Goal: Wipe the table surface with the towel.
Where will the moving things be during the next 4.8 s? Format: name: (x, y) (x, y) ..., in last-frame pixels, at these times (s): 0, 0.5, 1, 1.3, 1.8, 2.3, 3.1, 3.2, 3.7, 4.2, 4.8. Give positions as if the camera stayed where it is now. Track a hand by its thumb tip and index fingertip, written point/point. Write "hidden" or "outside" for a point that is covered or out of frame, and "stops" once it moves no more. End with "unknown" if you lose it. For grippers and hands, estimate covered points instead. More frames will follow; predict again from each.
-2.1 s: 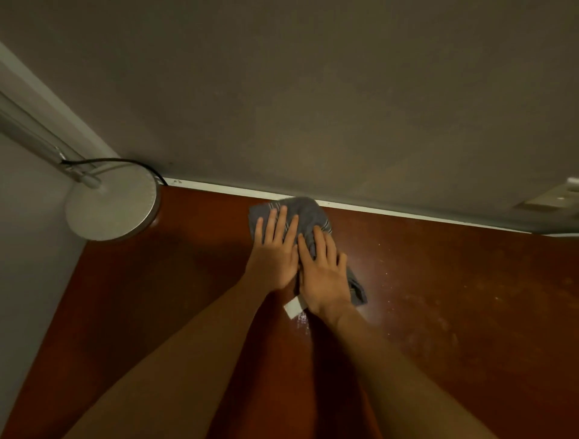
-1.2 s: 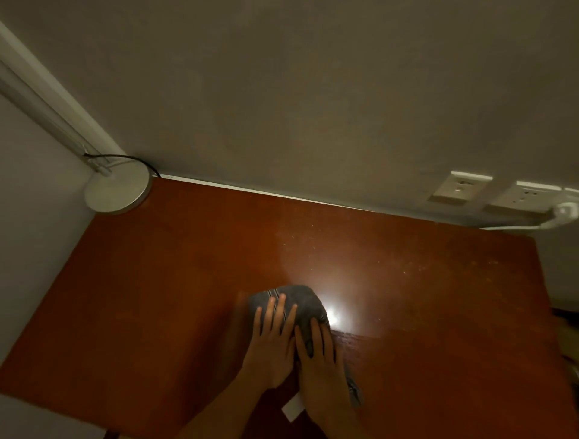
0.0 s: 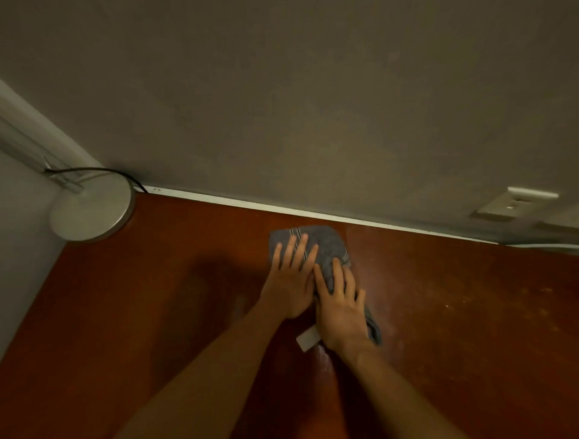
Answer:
gray striped towel: (319, 267) (326, 371) (270, 302) (253, 243) (284, 234) (387, 250) (568, 295) (578, 298) outside outside outside
left hand: (312, 277)/(310, 247) (319, 391)/(311, 349) (261, 313)/(249, 291) (246, 250)/(230, 225) (280, 239)/(272, 217) (384, 256)/(374, 232) (576, 305)/(559, 271) outside/(571, 274) outside outside outside
right hand: (315, 305)/(319, 271) outside/(329, 378) (280, 349)/(264, 304) (256, 270)/(246, 241) (289, 266)/(286, 234) (391, 286)/(389, 254) (574, 332)/(572, 298) (577, 341)/outside outside outside outside

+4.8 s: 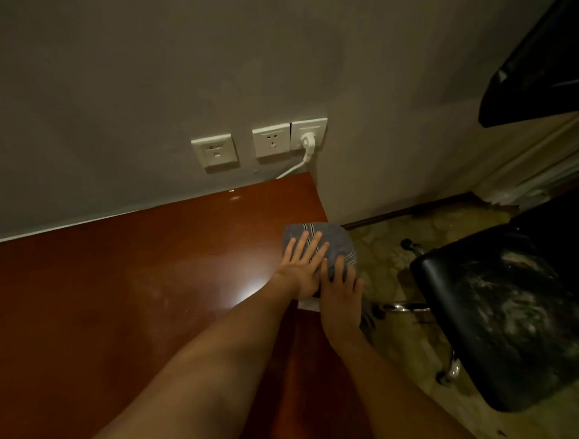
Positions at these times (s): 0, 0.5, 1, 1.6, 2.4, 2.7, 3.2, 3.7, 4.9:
gray striped towel: (326, 261) (331, 275) (249, 308) (151, 354) (150, 325) (121, 297) (132, 283) (251, 271) (173, 306)
left hand: (322, 269)/(324, 241) (338, 297)/(337, 263) (244, 316)/(234, 278) (164, 384)/(148, 343) (144, 353)/(141, 321) (120, 317)/(105, 291) (140, 311)/(130, 278) (250, 298)/(252, 266) (180, 329)/(171, 300)
right hand: (326, 293)/(331, 266) (345, 278)/(336, 255) (266, 291)/(252, 279) (162, 349)/(142, 340) (162, 362)/(159, 318) (125, 327)/(123, 288) (136, 317)/(136, 278) (251, 306)/(260, 269) (200, 343)/(188, 308)

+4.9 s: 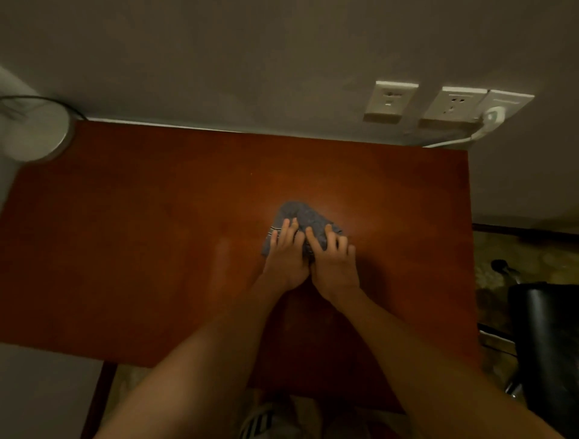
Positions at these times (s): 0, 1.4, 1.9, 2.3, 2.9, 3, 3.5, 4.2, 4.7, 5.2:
gray striped towel: (304, 232) (215, 359) (290, 365) (385, 334) (476, 281) (490, 275) (480, 271) (400, 243) (266, 239) (261, 215)
left hand: (306, 254)/(302, 226) (219, 388)/(213, 353) (286, 409)/(284, 380) (379, 367)/(383, 332) (470, 310)/(470, 271) (488, 303)/(487, 267) (466, 296)/(472, 261) (385, 258)/(380, 223) (251, 242)/(246, 216) (250, 225)/(247, 195)
right hand: (317, 272)/(315, 239) (231, 397)/(222, 360) (303, 413)/(299, 374) (399, 392)/(393, 349) (477, 308)/(484, 277) (494, 301)/(501, 273) (485, 306)/(489, 274) (411, 256)/(406, 229) (278, 232)/(262, 216) (263, 236)/(268, 213)

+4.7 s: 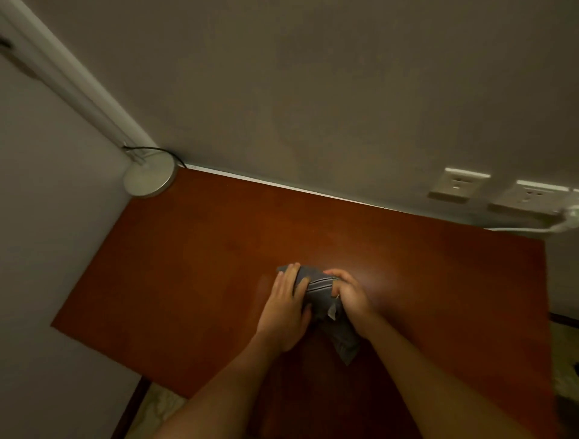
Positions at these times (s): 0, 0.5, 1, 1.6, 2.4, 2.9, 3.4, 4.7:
gray striped towel: (322, 300) (318, 275) (320, 239) (319, 198) (298, 254) (268, 246) (228, 188) (204, 294)
left hand: (308, 301)/(306, 274) (307, 282)/(308, 254) (307, 239)/(305, 214) (307, 194)/(309, 174) (294, 262)/(294, 239) (260, 257)/(261, 232) (221, 194)/(223, 174) (201, 306)/(200, 278)
right hand: (334, 296)/(321, 278) (317, 295)/(325, 274) (319, 256)/(318, 231) (319, 207)/(319, 185) (305, 283)/(303, 260) (275, 266)/(267, 247) (234, 203)/(229, 187) (219, 315)/(206, 291)

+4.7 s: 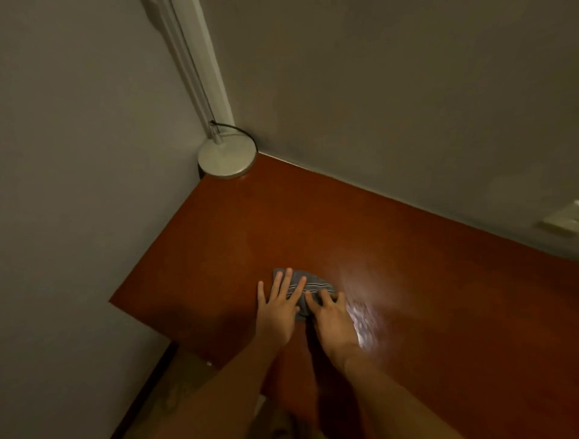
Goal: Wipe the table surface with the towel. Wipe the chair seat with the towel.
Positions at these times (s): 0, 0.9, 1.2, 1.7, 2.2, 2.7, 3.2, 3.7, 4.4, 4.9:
gray striped towel: (304, 292) outside outside outside outside outside outside outside hidden hidden
left hand: (297, 305)/(303, 275) outside/(402, 409) outside/(439, 429) outside outside unknown
right hand: (321, 317)/(306, 290) outside outside outside outside unknown

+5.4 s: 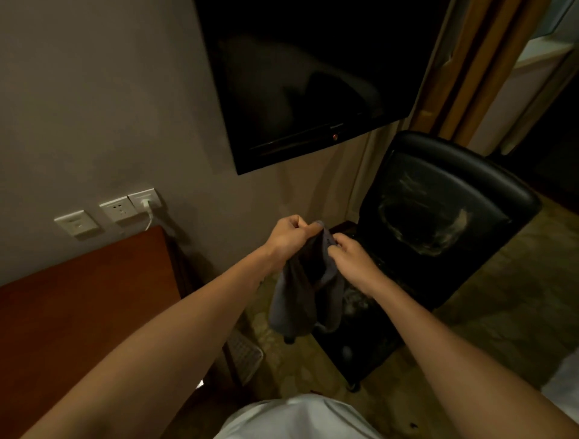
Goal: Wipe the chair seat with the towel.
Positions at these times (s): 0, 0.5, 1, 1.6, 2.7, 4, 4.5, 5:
gray striped towel: (308, 282) (306, 280) (299, 278) (305, 264) (297, 266) (302, 262) (296, 271) (287, 272)
left hand: (319, 225)/(306, 232) (290, 219)/(277, 240) (281, 285)/(286, 284) (296, 271)/(300, 284) (253, 232)/(246, 231) (253, 228)/(246, 230) (243, 219)/(237, 223) (241, 225)/(241, 224)
right hand: (328, 246)/(319, 251) (312, 234)/(301, 242) (329, 236)/(310, 234) (332, 222)/(314, 219) (348, 220)/(340, 230) (370, 235)/(360, 231) (351, 251)/(358, 254) (334, 245)/(339, 254)

